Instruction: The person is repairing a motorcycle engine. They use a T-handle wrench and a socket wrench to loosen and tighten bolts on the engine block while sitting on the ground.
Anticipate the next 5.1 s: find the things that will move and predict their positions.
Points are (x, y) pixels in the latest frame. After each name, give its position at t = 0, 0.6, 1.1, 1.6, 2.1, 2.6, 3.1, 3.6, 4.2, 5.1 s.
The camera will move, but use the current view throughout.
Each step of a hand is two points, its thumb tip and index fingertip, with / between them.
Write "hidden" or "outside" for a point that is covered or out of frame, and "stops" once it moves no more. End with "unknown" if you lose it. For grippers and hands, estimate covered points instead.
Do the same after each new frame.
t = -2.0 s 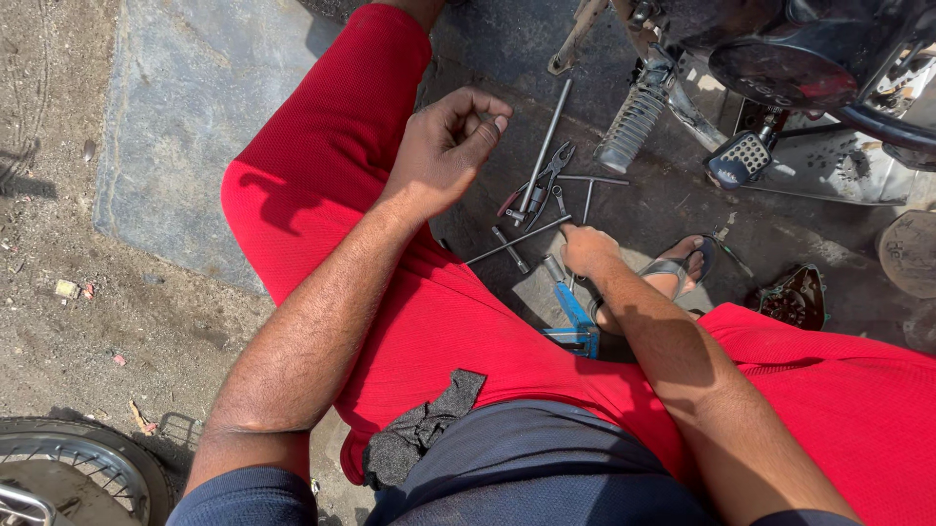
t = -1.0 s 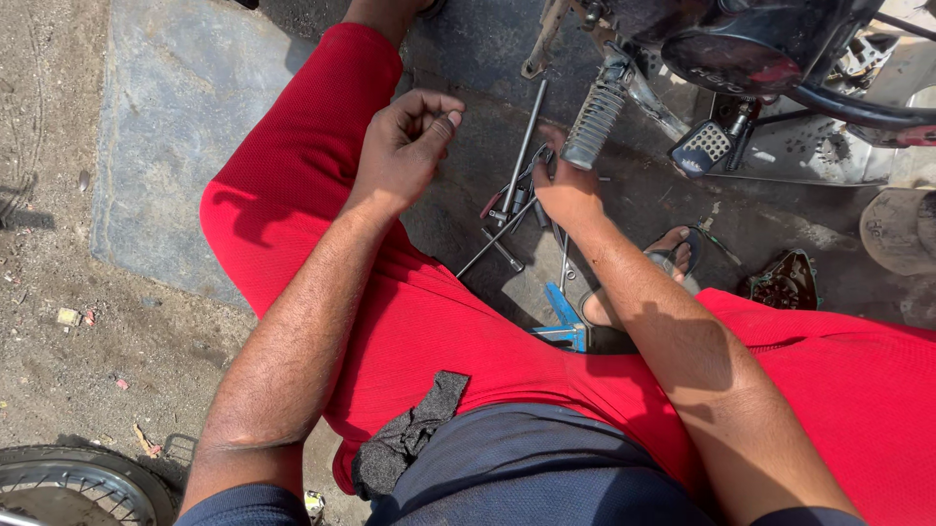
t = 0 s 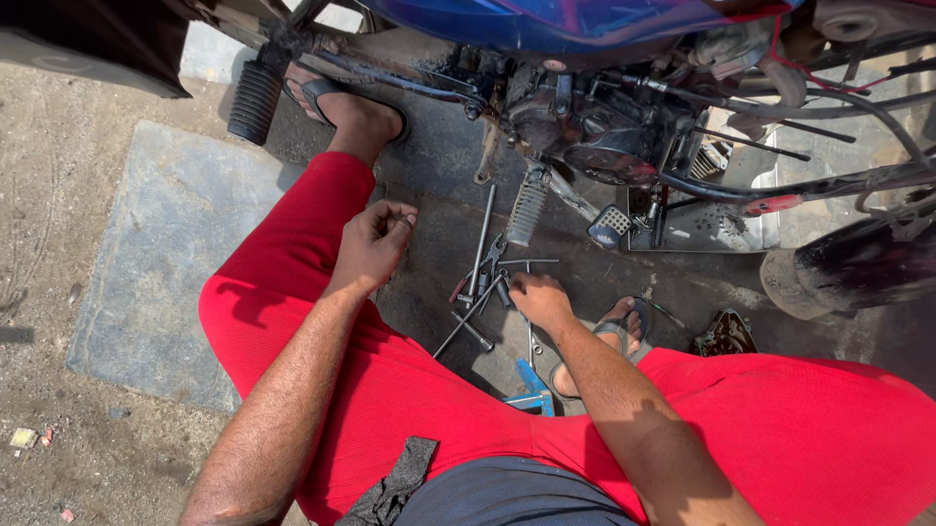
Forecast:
black clutch cable: (775, 110) (775, 110) (775, 110) (775, 110) (775, 110) (804, 82) (789, 83) (802, 83) (775, 85) (803, 86)
small steel bolt: hidden hidden hidden (606, 145) (639, 117) (611, 114) (581, 112) hidden hidden hidden
left hand: (410, 219)/(412, 216) (447, 205)/(446, 196) (595, 111)/(576, 113) (601, 98)/(574, 101) (596, 106)/(573, 87) (596, 104)/(571, 102) (568, 112)/(562, 134) (525, 77)/(535, 80) (548, 64)/(543, 86) (565, 71)/(564, 68)
right hand: (512, 287)/(511, 281) (542, 244)/(537, 230) (637, 114)/(653, 120) (600, 162)/(619, 169) (652, 129)/(655, 94) (627, 83)/(632, 78) (618, 105)/(623, 111) (615, 102)/(623, 84) (614, 120)/(638, 121) (626, 60)/(617, 91)

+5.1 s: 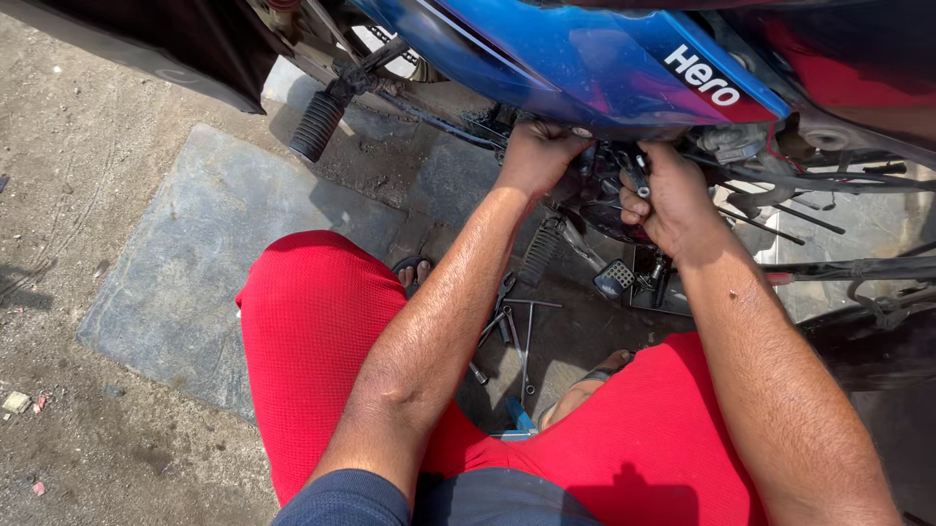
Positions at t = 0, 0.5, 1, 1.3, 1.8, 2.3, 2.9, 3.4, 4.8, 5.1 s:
Y-shaped metal cable bracket: (638, 174) (633, 165) (626, 180) (630, 183) (627, 178) (634, 172) (622, 174) (614, 167) (629, 169) (642, 173)
black clutch cable: (797, 181) (791, 183) (779, 203) (776, 210) (773, 202) (771, 192) (747, 189) (753, 189) (782, 201) (789, 214)
small steel bolt: hidden hidden (653, 172) (664, 183) (660, 174) (664, 158) (685, 223) hidden hidden hidden
left hand: (589, 138)/(589, 135) (592, 142)/(587, 143) (585, 140)/(581, 158) (593, 136)/(579, 153) (596, 135)/(581, 156) (598, 135)/(586, 156) (599, 135)/(590, 148) (597, 132)/(584, 145) stops
right hand: (644, 137)/(633, 163) (645, 131)/(623, 141) (646, 151)/(645, 168) (657, 156)/(654, 174) (655, 150)/(653, 170) (662, 143)/(659, 158) (641, 209)/(657, 226) (611, 182)/(623, 214) (621, 170)/(635, 153) (630, 170)/(637, 154)

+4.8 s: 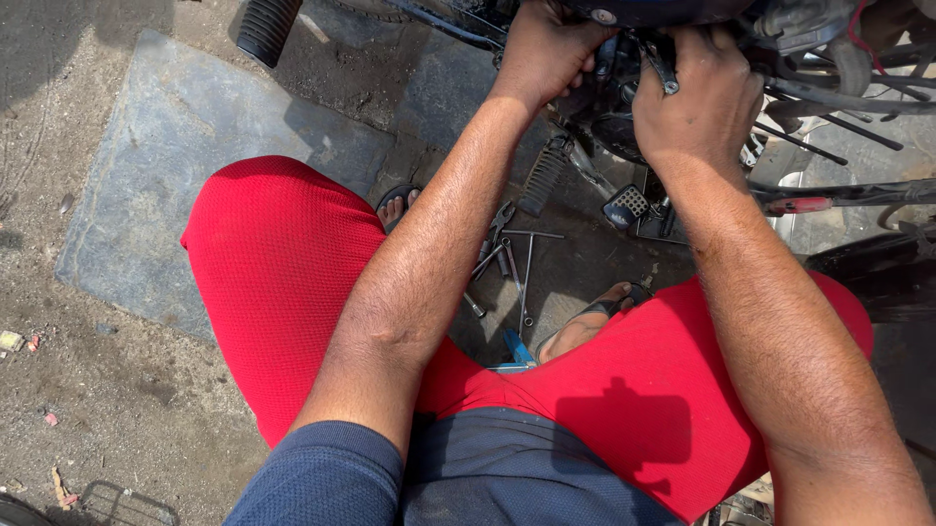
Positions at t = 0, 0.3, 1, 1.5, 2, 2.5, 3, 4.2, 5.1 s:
Y-shaped metal cable bracket: (660, 66) (676, 70) (668, 69) (661, 66) (657, 94) (674, 285) (718, 309) (695, 231) hidden
black clutch cable: (848, 102) (854, 119) (843, 109) (838, 97) (838, 96) (867, 199) (897, 211) (843, 145) (903, 116)
left hand: (613, 21)/(600, 43) (615, 20)/(602, 45) (624, 18)/(607, 43) (622, 21)/(610, 41) (594, 9)/(589, 6) (641, 122)/(638, 115) (727, 321)/(717, 309) (680, 219)/(689, 225) (537, 429)/(547, 395)
right hand: (650, 68)/(670, 43) (661, 66)/(672, 45) (651, 60)/(662, 31) (646, 49)/(658, 38) (637, 77)/(637, 56) (663, 313)/(666, 279) (728, 282)/(737, 280) (723, 244)/(718, 233) (630, 235)/(616, 229)

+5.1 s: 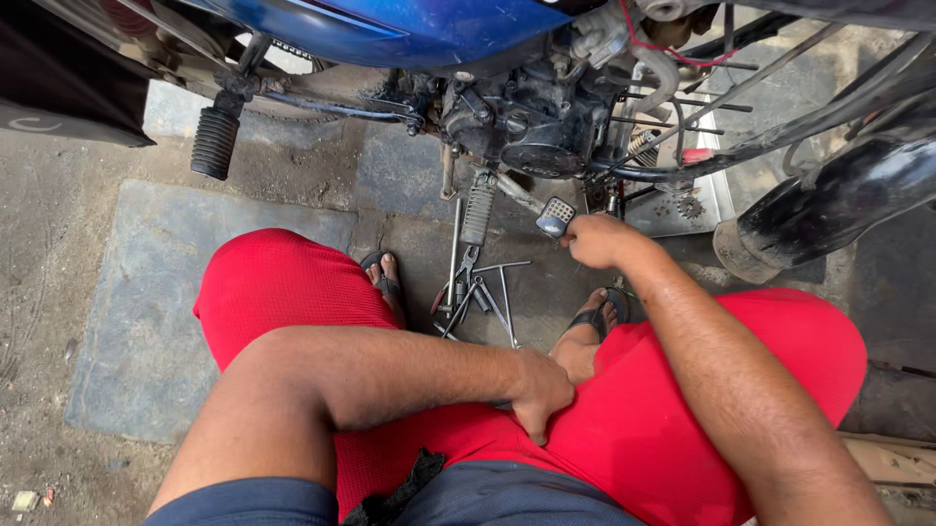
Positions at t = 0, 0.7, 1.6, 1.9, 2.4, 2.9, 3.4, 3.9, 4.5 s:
short chrome socket: hidden hidden hidden hidden (603, 181) (568, 197) (578, 128) (587, 129) (579, 118)
left hand: (534, 447)/(539, 413) (527, 398)/(521, 390) (527, 401)/(525, 392) (511, 409)/(508, 400) (512, 397)/(507, 383) (491, 181)/(490, 168) (469, 188)/(472, 162) (477, 191)/(487, 165) (475, 190)/(484, 157)
right hand: (577, 245)/(565, 243) (578, 241)/(574, 235) (585, 242)/(579, 238) (571, 243)/(571, 242) (606, 187)/(582, 177) (572, 203)/(555, 198) (574, 135)/(561, 118) (586, 133)/(576, 131) (580, 122)/(574, 116)

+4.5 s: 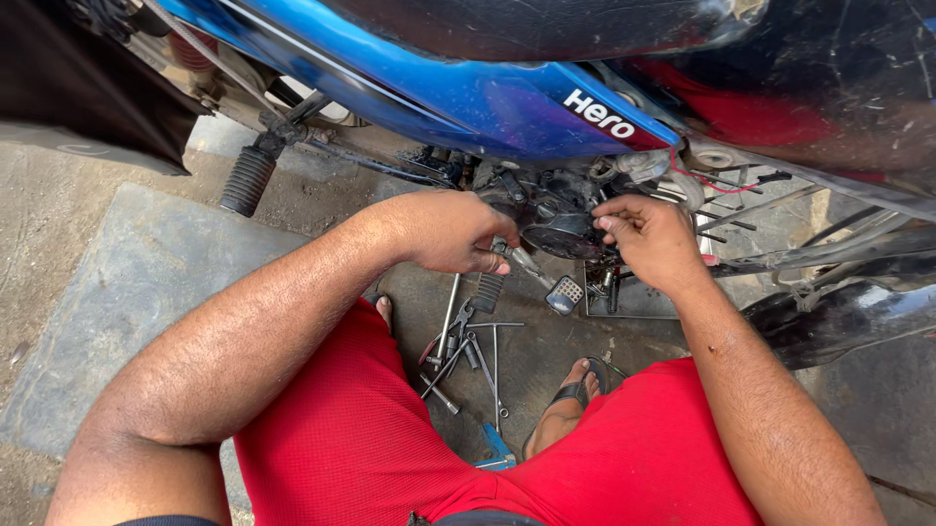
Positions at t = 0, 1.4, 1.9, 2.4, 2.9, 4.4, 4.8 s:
short chrome socket: (603, 216) (544, 181) (545, 180) hidden hidden (420, 222) hidden
left hand: (504, 277)/(514, 243) (471, 279)/(478, 245) (467, 276)/(474, 243) (468, 271)/(472, 239) (529, 300)/(532, 267) (449, 222)/(447, 234) (413, 205)/(434, 220)
right hand: (604, 221)/(598, 214) (544, 191)/(557, 185) (533, 194)/(557, 180) (544, 209)/(562, 186) (729, 341)/(726, 327) (480, 377)/(473, 367) (438, 369)/(431, 361)

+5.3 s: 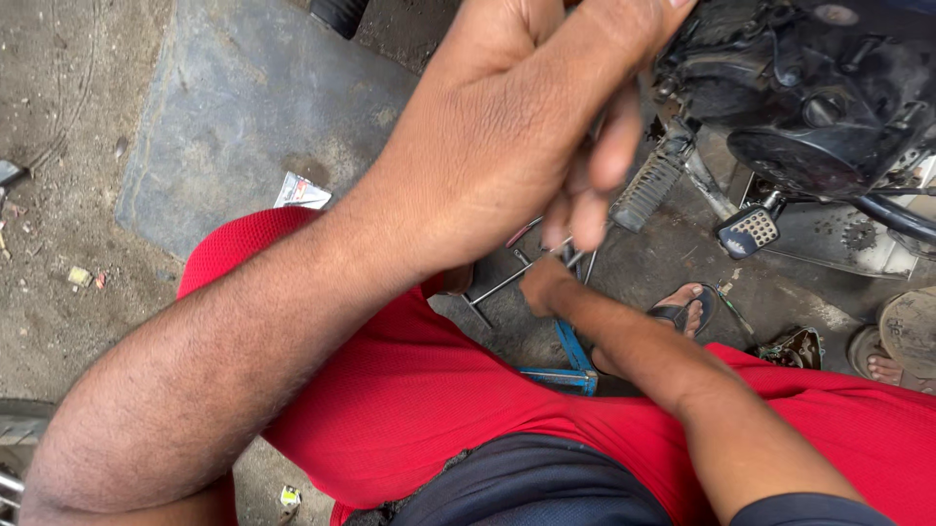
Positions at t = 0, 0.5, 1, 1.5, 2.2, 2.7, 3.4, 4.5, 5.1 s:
long steel socket wrench bar: (573, 260) (612, 262) outside outside (732, 374) (888, 321) outside (795, 248) outside
short chrome socket: hidden hidden outside outside (787, 115) (824, 56) (839, 54) outside (778, 68)
left hand: outside/(701, 63) (729, 76)/(756, 116) outside outside (854, 142)/(796, 149) (881, 88)/(842, 91) (911, 78)/(879, 70) (846, 1)/(805, 15) (838, 93)/(798, 89)
right hand: (536, 300)/(541, 293) (544, 283)/(540, 271) (772, 458)/(783, 368) outside (612, 404)/(591, 373) (799, 305)/(845, 241) outside (757, 221)/(745, 247) outside

